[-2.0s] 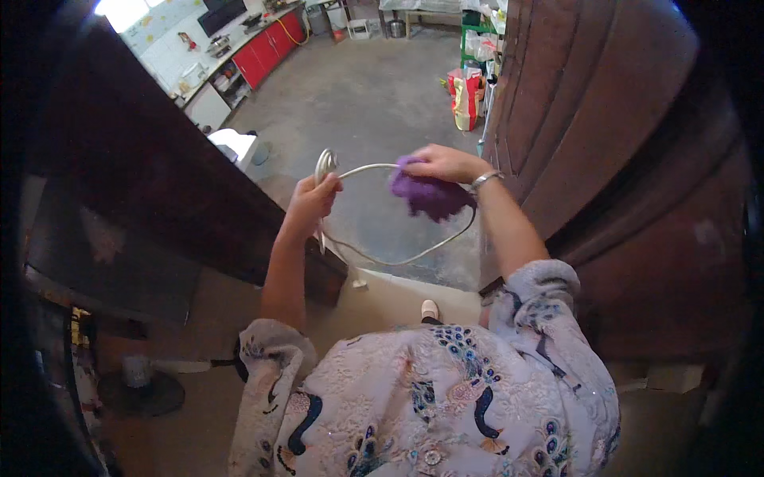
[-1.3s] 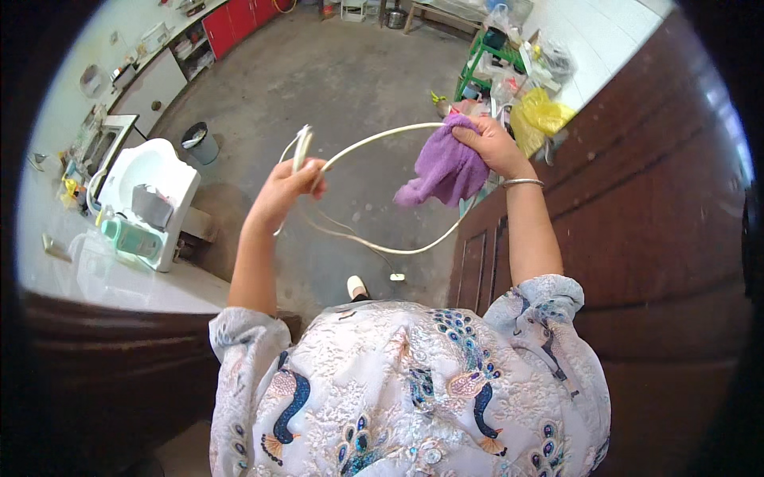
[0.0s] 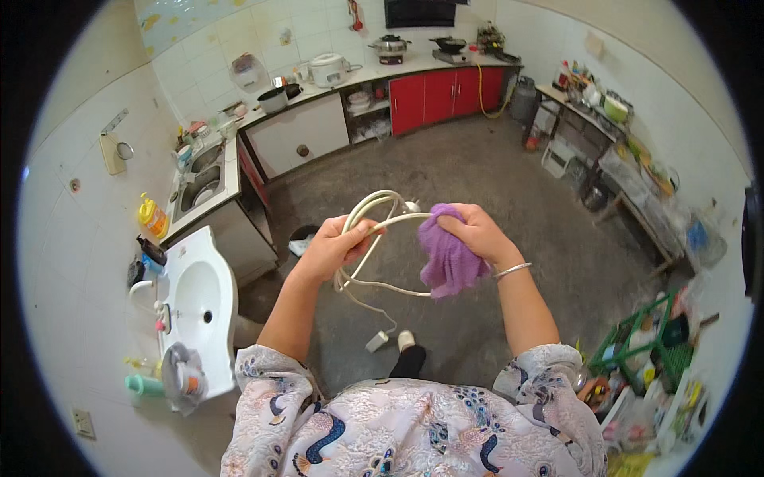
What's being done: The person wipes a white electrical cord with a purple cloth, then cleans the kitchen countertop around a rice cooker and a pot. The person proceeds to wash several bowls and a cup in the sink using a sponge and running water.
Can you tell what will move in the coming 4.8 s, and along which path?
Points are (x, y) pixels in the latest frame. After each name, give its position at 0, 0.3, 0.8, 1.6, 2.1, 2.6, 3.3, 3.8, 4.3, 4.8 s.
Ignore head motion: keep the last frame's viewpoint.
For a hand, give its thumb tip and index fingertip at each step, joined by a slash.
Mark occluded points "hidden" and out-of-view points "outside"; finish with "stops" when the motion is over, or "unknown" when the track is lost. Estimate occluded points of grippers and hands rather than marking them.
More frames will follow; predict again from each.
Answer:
white power strip cord: (368, 236) (354, 127) (341, 79) (316, 66) (303, 71) (282, 73) stops
purple cloth: (449, 253) (391, 143) (392, 97) (315, 25) (304, 26) (318, 63) (305, 59) (300, 58) stops
left hand: (370, 223)/(380, 233) (366, 110)/(369, 123) (332, 56)/(338, 63) (298, 75)/(298, 69) (297, 87)/(302, 87) (275, 67)/(276, 69) stops
right hand: (440, 222)/(431, 221) (386, 121)/(384, 116) (398, 81)/(390, 81) (320, 5)/(316, 8) (312, 8)/(306, 11) (320, 52)/(316, 53) (302, 48)/(299, 52) (292, 48)/(293, 51) (284, 49)/(288, 51) (284, 48)/(288, 51)

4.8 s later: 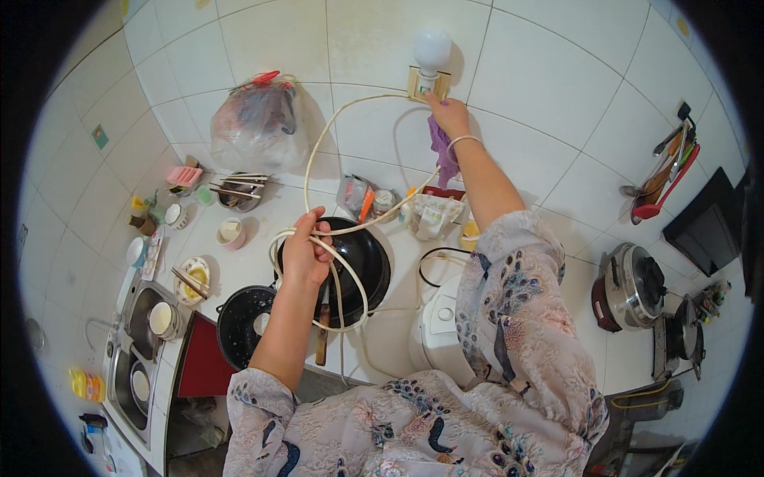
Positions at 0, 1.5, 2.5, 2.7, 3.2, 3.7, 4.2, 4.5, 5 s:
white power strip cord: (331, 235) (265, 444) outside outside outside outside outside stops
purple cloth: (443, 150) (410, 282) (387, 472) outside outside outside outside outside outside
left hand: (310, 214)/(320, 211) (209, 452)/(224, 440) outside outside outside outside outside outside outside
right hand: (426, 95)/(439, 111) (432, 250)/(404, 230) (397, 454)/(375, 455) outside outside outside outside outside outside

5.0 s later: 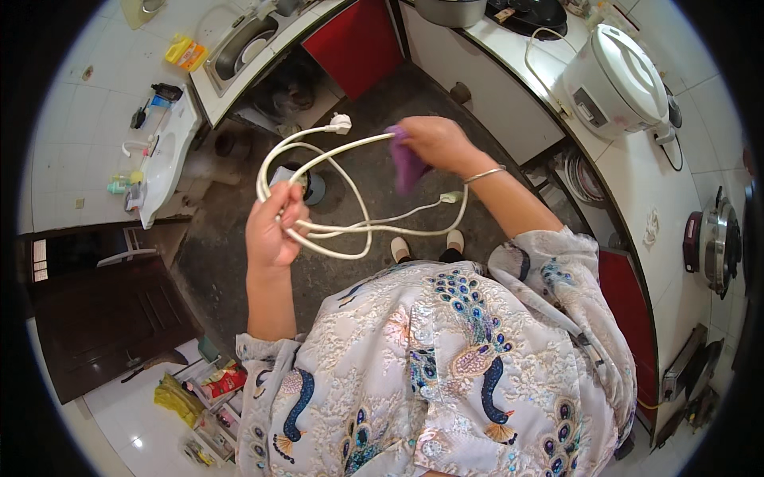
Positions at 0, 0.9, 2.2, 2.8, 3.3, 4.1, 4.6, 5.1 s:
white power strip cord: (322, 203) (292, 187) (329, 168) (320, 183) (351, 158) (351, 167) (294, 167) (296, 149)
purple cloth: (407, 161) (420, 135) (433, 67) (438, 118) (446, 148) (423, 139) (444, 114) (437, 131)
left hand: (278, 184)/(290, 195) (273, 162)/(291, 162) (288, 121)/(307, 132) (292, 125)/(298, 104) (338, 121)/(347, 115) (305, 128)/(311, 113) (266, 136)/(283, 122) (259, 132)/(273, 135)
right hand: (405, 141)/(408, 135) (400, 84)/(394, 86) (435, 56)/(409, 50) (408, 83)/(400, 82) (409, 107)/(407, 103) (410, 110)/(405, 104) (412, 54)/(410, 63) (408, 96)/(400, 90)

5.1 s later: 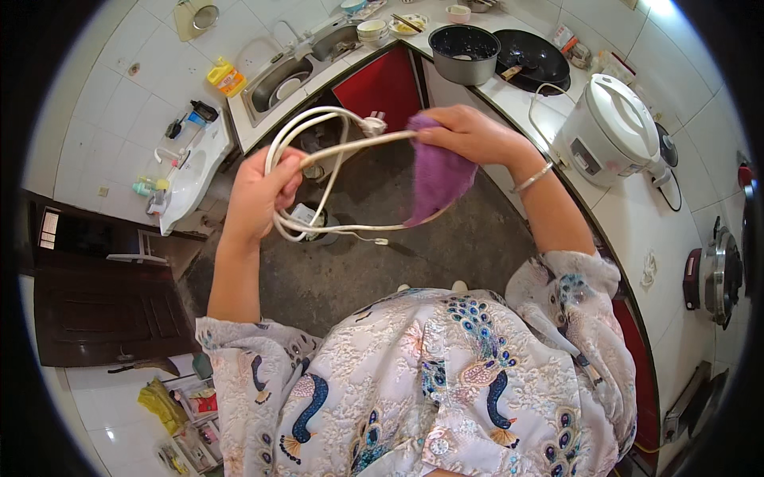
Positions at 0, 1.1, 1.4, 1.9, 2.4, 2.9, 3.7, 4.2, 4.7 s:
white power strip cord: (328, 173) (337, 168) (337, 186) (367, 209) (395, 221) (390, 217) (376, 204) (387, 193) (393, 187)
purple cloth: (438, 171) (422, 156) (422, 176) (413, 205) (462, 213) (455, 203) (458, 159) (485, 175) (423, 194)
left hand: (302, 155)/(311, 160) (325, 139)/(337, 144) (323, 160)/(333, 168) (370, 173)/(376, 177) (381, 196)/(389, 199) (381, 192)/(389, 195) (348, 174)/(360, 172) (360, 171)/(373, 164) (367, 170)/(378, 158)
right hand: (417, 141)/(412, 137) (393, 113)/(395, 115) (404, 146)/(402, 146) (385, 167)/(388, 166) (449, 187)/(450, 191) (446, 180)/(445, 183) (508, 141)/(478, 128) (525, 132)/(491, 129) (432, 183)/(415, 182)

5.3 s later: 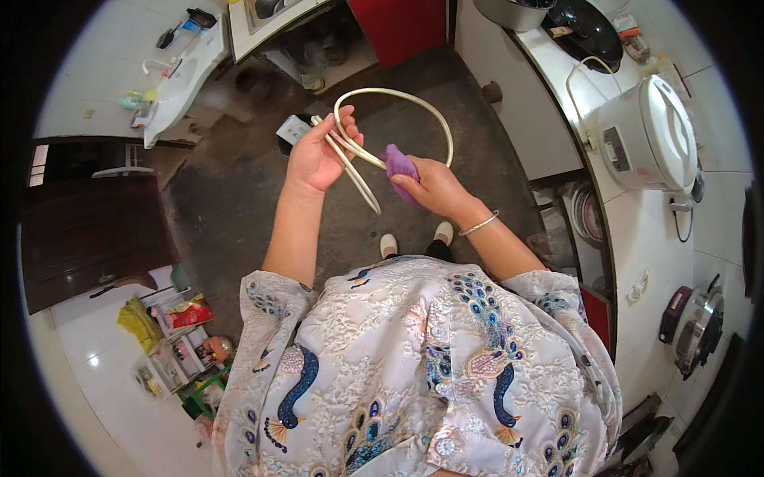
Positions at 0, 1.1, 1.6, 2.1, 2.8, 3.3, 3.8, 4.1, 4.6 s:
white power strip cord: (368, 149) (298, 161) (312, 195) (395, 216) (382, 179) (307, 194) (432, 238) (529, 288) (617, 309)
purple cloth: (401, 171) (405, 219) (469, 230) (358, 288) (502, 302) (508, 284) (530, 355) (548, 379) (616, 301)
left hand: (330, 116)/(349, 109) (208, 137)/(226, 129) (290, 165)/(295, 168) (411, 178)/(416, 183) (354, 160)/(358, 157) (309, 177)/(308, 183) (423, 224)/(414, 224) (539, 278)/(526, 275) (633, 300)/(626, 300)
right hand: (396, 179)/(401, 168) (391, 200)/(396, 197) (471, 199)/(474, 193) (357, 308)/(387, 271) (519, 283)/(523, 276) (523, 266)/(525, 255) (559, 358)/(561, 347) (586, 392)/(585, 374) (626, 280)/(639, 268)

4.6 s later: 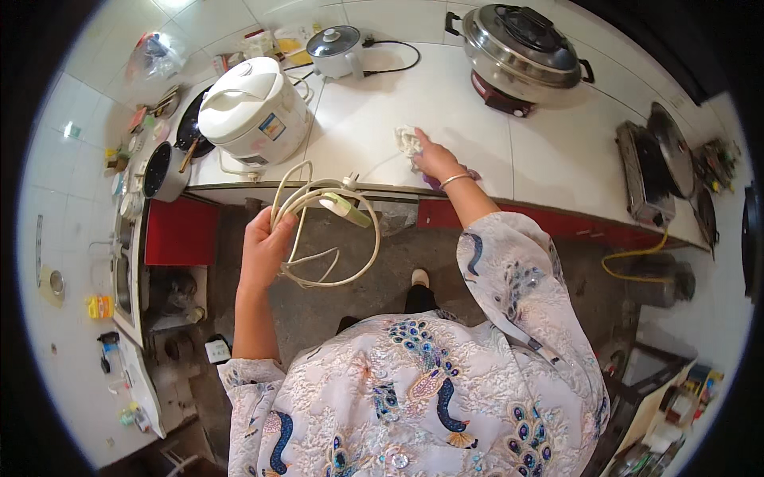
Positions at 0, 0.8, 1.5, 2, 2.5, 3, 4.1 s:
white power strip cord: (325, 227) (390, 73) (416, 127) (422, 130) stops
purple cloth: (444, 179) (536, 192) (546, 201) (547, 198) (585, 172) (577, 146) (602, 151)
crumpled white tissue: (407, 143) (531, 154) (545, 163) (507, 158) (511, 153) (507, 152) (537, 165)
left hand: (291, 217)/(295, 223) (411, 68)/(400, 68) (445, 175)/(446, 162) (453, 179)/(457, 159) (511, 179)/(521, 164) (515, 179)/(517, 161) (536, 187)/(542, 176)
right hand: (420, 161)/(420, 137) (537, 162)/(541, 159) (549, 173)/(554, 170) (545, 170)/(552, 163) (603, 156)/(607, 155) (572, 157)/(568, 143) (590, 152)/(593, 141)

